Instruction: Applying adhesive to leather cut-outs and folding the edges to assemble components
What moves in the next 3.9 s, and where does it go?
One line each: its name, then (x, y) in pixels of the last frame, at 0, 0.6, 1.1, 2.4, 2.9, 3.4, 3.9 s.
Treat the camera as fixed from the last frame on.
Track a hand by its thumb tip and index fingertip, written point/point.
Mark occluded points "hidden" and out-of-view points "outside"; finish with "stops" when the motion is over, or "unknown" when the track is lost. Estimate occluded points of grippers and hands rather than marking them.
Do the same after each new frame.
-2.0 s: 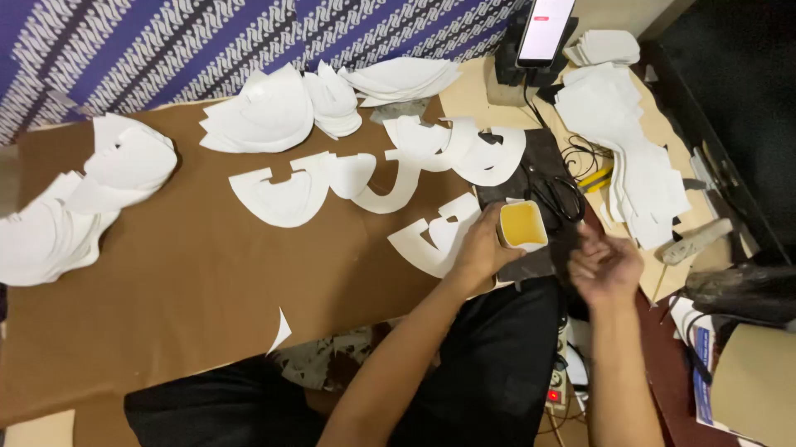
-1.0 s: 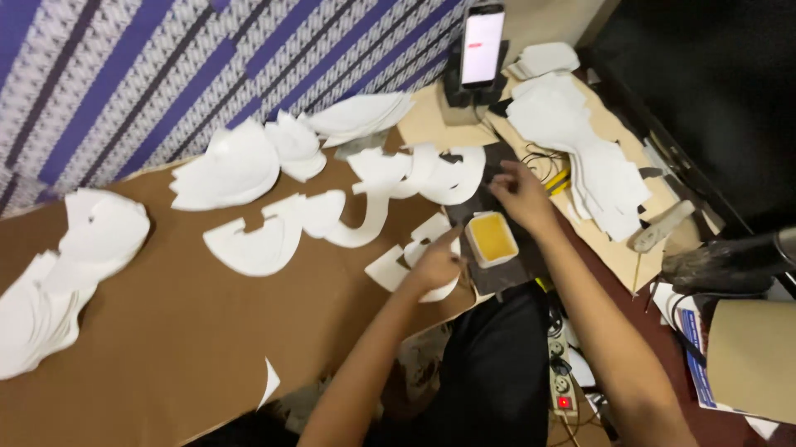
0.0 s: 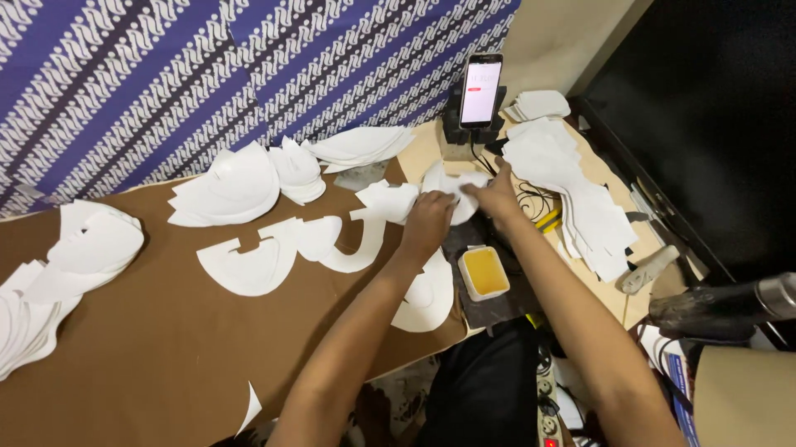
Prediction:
white U-shaped cut-out: (453, 200) (448, 201) (462, 215) (285, 345) (353, 293) (346, 317) (268, 396)
white notched shield-shaped cut-out: (454, 191) (452, 191) (455, 209) (178, 383) (253, 344) (307, 351) (297, 347)
left hand: (451, 207)/(454, 197) (435, 222)/(430, 197) (453, 221)/(446, 202) (176, 391)/(175, 396) (253, 376)/(248, 347) (320, 378)/(298, 352) (274, 377)/(288, 393)
right hand: (465, 182)/(499, 158) (459, 196)/(493, 164) (455, 214)/(488, 149) (300, 374)/(283, 345) (356, 298)/(390, 252) (378, 319)/(402, 265) (276, 440)/(274, 345)

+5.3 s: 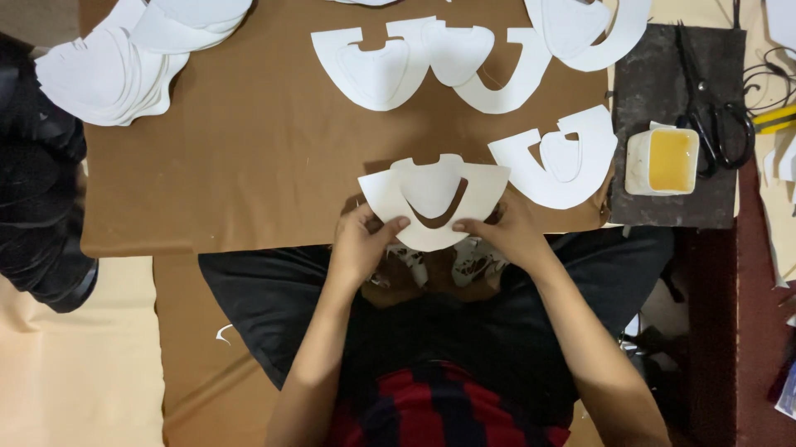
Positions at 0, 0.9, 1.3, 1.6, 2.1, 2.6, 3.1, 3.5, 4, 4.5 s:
white U-shaped cut-out: (433, 215) (432, 201) (431, 200) (432, 200) (428, 198) (422, 199) stops
left hand: (411, 215)/(399, 211) (412, 204)/(390, 208) (408, 205)/(387, 206) (408, 205)/(388, 203) (412, 214)/(394, 195) (460, 259)/(443, 221) (453, 245)/(442, 214) (452, 234)/(443, 213) (458, 220)/(446, 195) (465, 204)/(454, 180)
right hand: (441, 223)/(460, 193) (446, 205)/(460, 173) (444, 205)/(461, 175) (447, 203)/(460, 174) (440, 198)/(461, 179) (440, 206)/(459, 188) (457, 196)/(465, 172) (450, 187)/(453, 155) (469, 173)/(469, 165) (459, 169)/(463, 156)

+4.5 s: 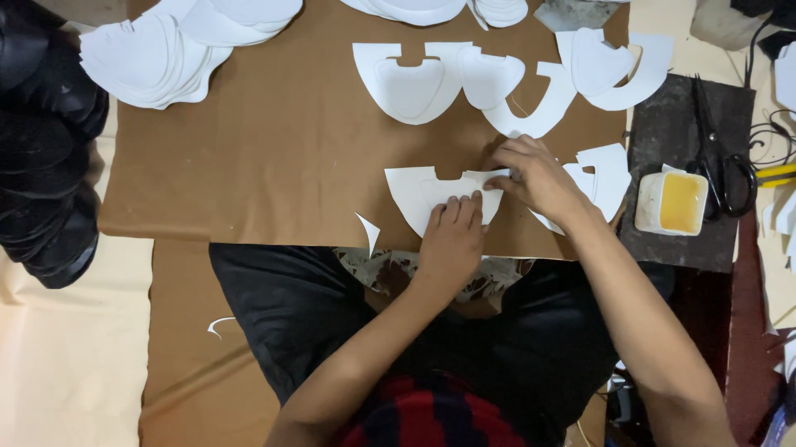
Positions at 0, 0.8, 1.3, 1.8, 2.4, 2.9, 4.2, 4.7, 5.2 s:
white U-shaped cut-out: (442, 207) (444, 207) (442, 205) (441, 206) (448, 209) (447, 210) (445, 193) stops
left hand: (488, 220)/(479, 196) (491, 224)/(481, 199) (492, 222)/(482, 198) (445, 211)/(467, 193) (441, 211)/(470, 204) (456, 238)/(465, 225) (439, 212)/(449, 197) (449, 223)/(461, 194) (447, 222)/(458, 194)
right hand: (485, 187)/(491, 174) (473, 176)/(482, 163) (463, 177)/(485, 146) (479, 185)/(507, 174) (463, 219)/(484, 213) (467, 224)/(491, 170) (463, 196)/(486, 171) (465, 189)/(481, 172) (477, 182)/(483, 170)

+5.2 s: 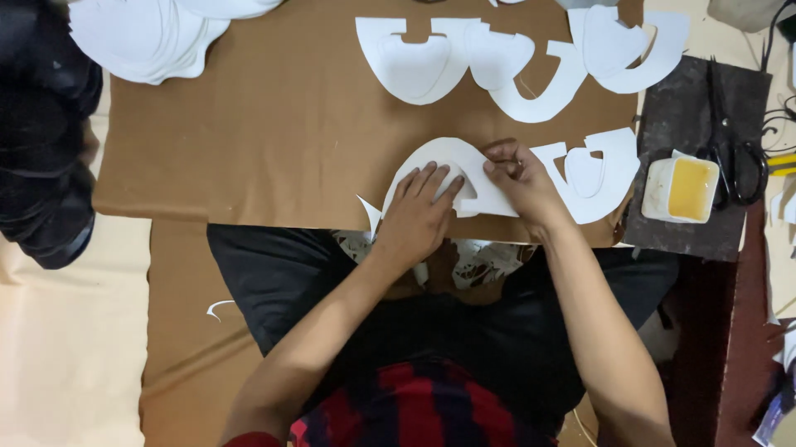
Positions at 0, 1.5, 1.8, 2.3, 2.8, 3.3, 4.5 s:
white U-shaped cut-out: (445, 174) (449, 176) (452, 176) (444, 176) (450, 177) (460, 181) (426, 8)
white notched shield-shaped cut-out: (438, 185) (444, 186) (446, 186) (444, 187) (449, 187) (458, 191) outside
left hand: (450, 206)/(462, 178) (452, 198)/(473, 199) (454, 202)/(470, 198) (428, 180)/(460, 173) (437, 197)/(451, 157) (441, 200)/(462, 159) (445, 41)/(419, 9)
right hand: (482, 165)/(488, 153) (491, 211)/(499, 207) (486, 211)/(513, 207) (462, 211)/(491, 207) (455, 198)/(468, 153) (444, 270)/(481, 212) (499, 203)/(513, 181)

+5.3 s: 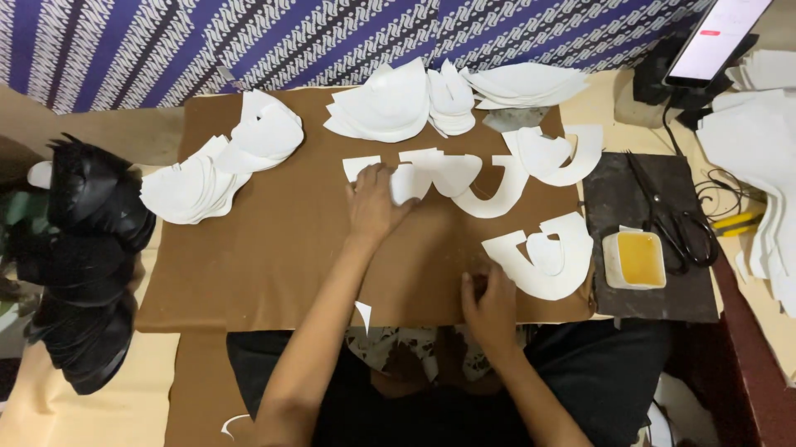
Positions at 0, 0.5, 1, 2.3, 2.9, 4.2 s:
white U-shaped cut-out: (391, 187) (391, 187) (391, 187) (380, 203) (380, 219) (426, 291)
white notched shield-shaped cut-out: (393, 184) (388, 187) (380, 235) (426, 271) stops
left hand: (416, 201)/(394, 171) (412, 212)/(391, 180) (405, 250)/(393, 236) (417, 216)/(397, 203) (410, 245)/(394, 228) (406, 279)/(410, 271)
right hand: (467, 271)/(478, 261) (432, 219)/(432, 186) (413, 226)/(429, 209) (427, 238)/(441, 208) (428, 219)/(443, 195) (445, 278)/(456, 251)

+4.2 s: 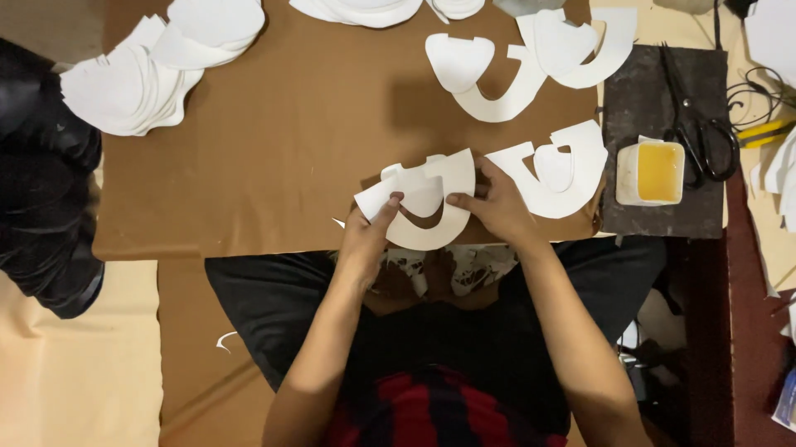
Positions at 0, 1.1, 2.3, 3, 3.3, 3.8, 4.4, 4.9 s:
left hand: (397, 198)/(401, 189) (396, 204)/(409, 195) (409, 210)/(393, 208) (410, 204)/(385, 197) (406, 209)/(381, 204) (408, 208)/(385, 196) (410, 205)/(387, 194) (428, 245)/(431, 228)
right hand: (442, 196)/(456, 166) (453, 213)/(466, 183) (429, 218)/(458, 189) (434, 212)/(460, 180) (434, 210)/(462, 184) (437, 209)/(466, 186) (439, 208)/(465, 186) (434, 212)/(463, 189)

